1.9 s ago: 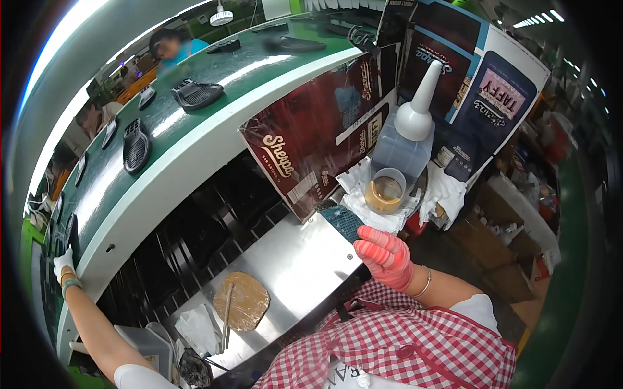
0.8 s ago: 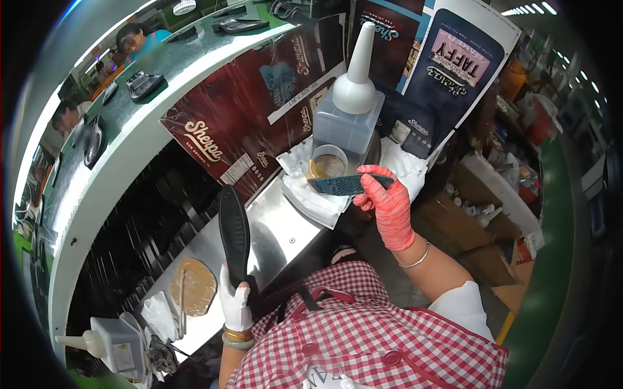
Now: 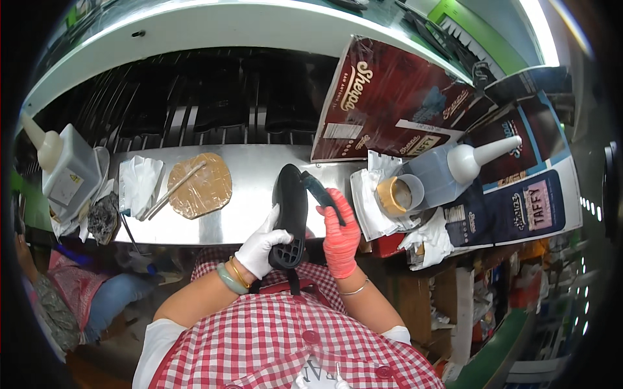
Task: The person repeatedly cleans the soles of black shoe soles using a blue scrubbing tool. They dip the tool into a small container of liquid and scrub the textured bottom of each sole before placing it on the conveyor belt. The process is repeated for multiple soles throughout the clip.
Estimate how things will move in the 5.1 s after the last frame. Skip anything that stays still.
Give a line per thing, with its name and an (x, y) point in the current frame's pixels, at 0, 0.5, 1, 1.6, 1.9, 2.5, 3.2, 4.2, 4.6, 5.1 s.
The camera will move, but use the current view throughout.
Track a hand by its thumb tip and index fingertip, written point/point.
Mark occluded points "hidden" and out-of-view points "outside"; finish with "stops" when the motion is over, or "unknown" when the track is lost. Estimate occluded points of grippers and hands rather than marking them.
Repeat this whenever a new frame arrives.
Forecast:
blue scrubbing tool: (319, 193) (288, 208) (330, 206) (334, 219) (327, 229) (404, 215) (418, 199) (369, 217) (332, 215) (313, 229)
black shoe sole: (288, 214) (282, 202) (278, 197) (312, 205) (304, 202) (303, 210) (312, 206) (296, 211) (298, 210) (290, 199)
left hand: (288, 236)/(295, 206) (272, 212)/(278, 192) (264, 200)/(279, 190) (297, 212)/(309, 194) (291, 217)/(302, 198) (284, 209)/(300, 204) (293, 208)/(307, 198) (264, 204)/(290, 202) (260, 203)/(295, 204) (252, 193)/(284, 187)
right hand: (327, 209)/(332, 190) (302, 236)/(294, 223) (354, 213)/(350, 200) (342, 232)/(348, 220) (339, 232)/(337, 225) (427, 221)/(416, 212) (429, 198)/(425, 195) (398, 212)/(388, 207) (354, 207)/(343, 204) (333, 220)/(323, 218)

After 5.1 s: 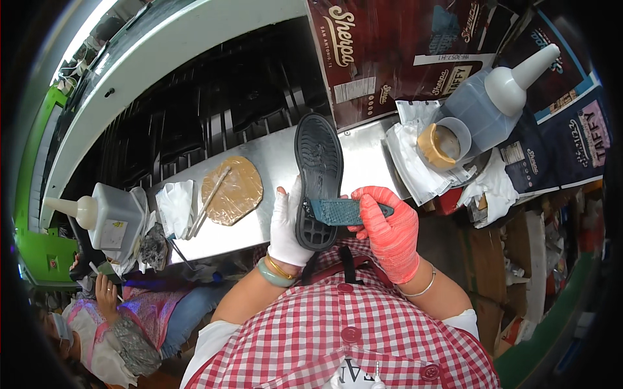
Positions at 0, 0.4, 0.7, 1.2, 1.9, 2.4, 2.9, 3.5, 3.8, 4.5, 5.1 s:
blue scrubbing tool: (344, 211) (336, 226) (334, 237) (321, 247) (307, 245) (345, 243) (457, 151) (459, 149) (460, 153) (317, 206) (323, 209)
black shoe sole: (318, 181) (314, 182) (318, 186) (328, 214) (325, 243) (331, 245) (256, 159) (306, 186) (310, 188) (283, 182) (292, 182)
left hand: (274, 187)/(311, 169) (270, 186)/(311, 167) (275, 188)/(316, 172) (282, 186)/(336, 197) (302, 183)/(347, 228) (304, 188)/(345, 235) (230, 187)/(254, 157) (264, 206)/(306, 201) (273, 205)/(308, 200) (259, 227)/(297, 196) (274, 236)/(311, 204)
right hand: (363, 197)/(354, 196) (354, 211)/(345, 208) (351, 223)/(341, 221) (335, 224)/(328, 229) (308, 230)/(306, 231) (368, 222)/(358, 225) (486, 143)/(477, 140) (475, 142)/(468, 141) (480, 144)/(473, 145) (347, 193)/(330, 185) (355, 198)/(339, 190)

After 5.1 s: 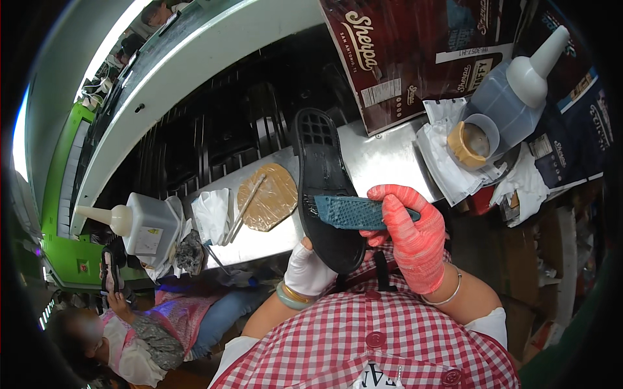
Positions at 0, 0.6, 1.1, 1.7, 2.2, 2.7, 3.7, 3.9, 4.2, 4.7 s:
blue scrubbing tool: (356, 213) (371, 179) (361, 191) (350, 221) (344, 241) (321, 237) (323, 203) (331, 202) (356, 198) (374, 170)
black shoe sole: (326, 188) (329, 197) (328, 192) (333, 189) (346, 195) (355, 212) (335, 213) (336, 214) (337, 214) (340, 197)
left hand: (309, 240)/(345, 209) (320, 257)/(351, 214) (309, 244)/(346, 212) (295, 216)/(339, 205) (309, 218)/(340, 203) (304, 204)/(338, 206) (298, 182)/(316, 198) (297, 190)/(311, 192) (299, 208)/(305, 184) (283, 190)/(326, 190)
right hand: (387, 201)/(371, 194) (402, 166)/(387, 162) (386, 170)/(371, 173) (369, 203)/(358, 205) (360, 226)/(353, 224) (332, 221)/(327, 221) (334, 189)/(332, 195) (344, 185)/(339, 190) (372, 183)/(366, 187) (397, 156)/(389, 151)

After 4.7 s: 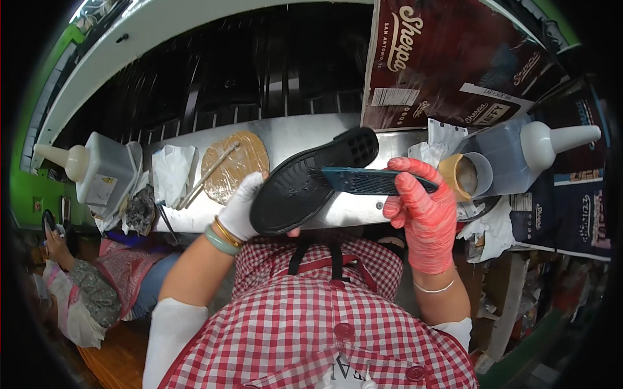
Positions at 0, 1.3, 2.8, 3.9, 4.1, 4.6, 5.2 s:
blue scrubbing tool: (370, 181) (326, 258) (353, 166) (324, 167) (381, 180) (483, 187) (478, 184)
black shoe sole: (310, 183) (338, 210) outside stops
black shoe sole: hidden hidden hidden (106, 6) (221, 71) (348, 202) (369, 193)
left hand: (260, 169)/(304, 180) (294, 192)/(333, 204) outside (96, 31)/(102, 24) (179, 185)/(159, 133) (309, 223)/(312, 195) (334, 198)/(349, 182)
right hand: (401, 177)/(391, 166) (350, 243)/(340, 239) (357, 206)/(362, 191) (330, 204)/(334, 183) (387, 220)/(396, 197) (498, 187)/(493, 183) (498, 183)/(491, 179)

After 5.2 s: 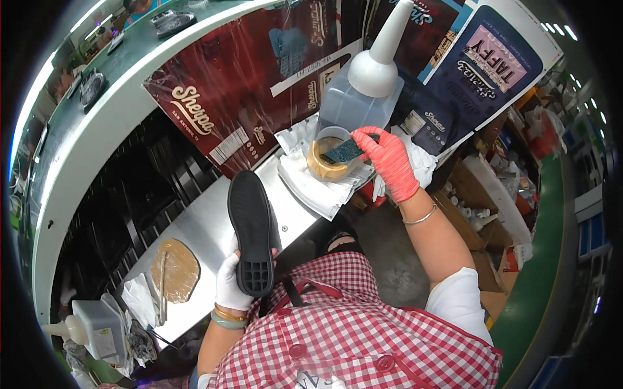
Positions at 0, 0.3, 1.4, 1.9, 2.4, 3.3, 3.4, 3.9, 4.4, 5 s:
blue scrubbing tool: (345, 151) (339, 170) (251, 262) (252, 281) (238, 296) (238, 301) (247, 296) (337, 152) (344, 151) (258, 242)
black shoe sole: (251, 231) (249, 234) (218, 239) (214, 247) (230, 267) (242, 302) (245, 301) (170, 237) (239, 263) (214, 250)
left hand: (237, 251)/(247, 230) (221, 250)/(247, 230) (193, 258)/(221, 227) (195, 256)/(226, 228) (201, 256)/(246, 240) (209, 255)/(269, 269) (209, 255)/(269, 269) (177, 266)/(177, 235) (214, 282)/(243, 272) (196, 278)/(228, 251)
right hand: (358, 135)/(355, 137) (364, 148)/(354, 153) (263, 244)/(258, 244) (262, 267)/(258, 264) (235, 274)/(237, 276) (234, 285)/(238, 283) (248, 277)/(251, 276) (363, 131)/(356, 132) (356, 136)/(353, 137) (280, 212)/(267, 218)

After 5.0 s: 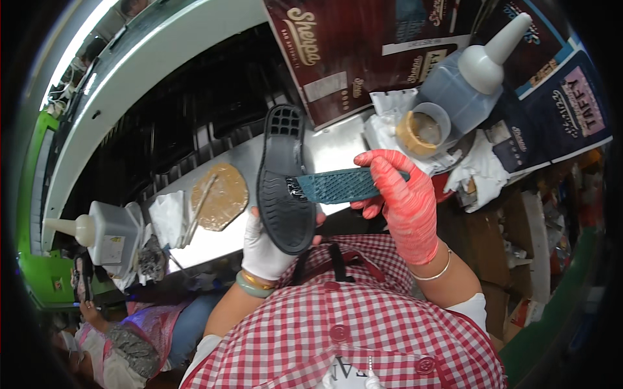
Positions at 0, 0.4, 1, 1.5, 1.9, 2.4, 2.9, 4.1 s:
blue scrubbing tool: (343, 185) (309, 199) (320, 157) (318, 170) (309, 206) (301, 228) (278, 232) (272, 204)
black shoe sole: (285, 180) (283, 176) (291, 182) (294, 186) (292, 181) (291, 183) (294, 200) (281, 207)
left hand: (249, 206)/(294, 189) (245, 214)/(298, 187) (260, 235)/(309, 201) (264, 232)/(309, 204) (255, 211)/(298, 192) (253, 209)/(296, 192) (253, 200)/(291, 192) (260, 179)/(285, 202)
right hand: (379, 160)/(359, 163) (335, 183)/(321, 180) (346, 144)/(335, 139) (343, 151)/(331, 153) (331, 189)/(320, 189) (319, 215)/(311, 214) (288, 212)/(283, 213) (279, 185)/(280, 191)

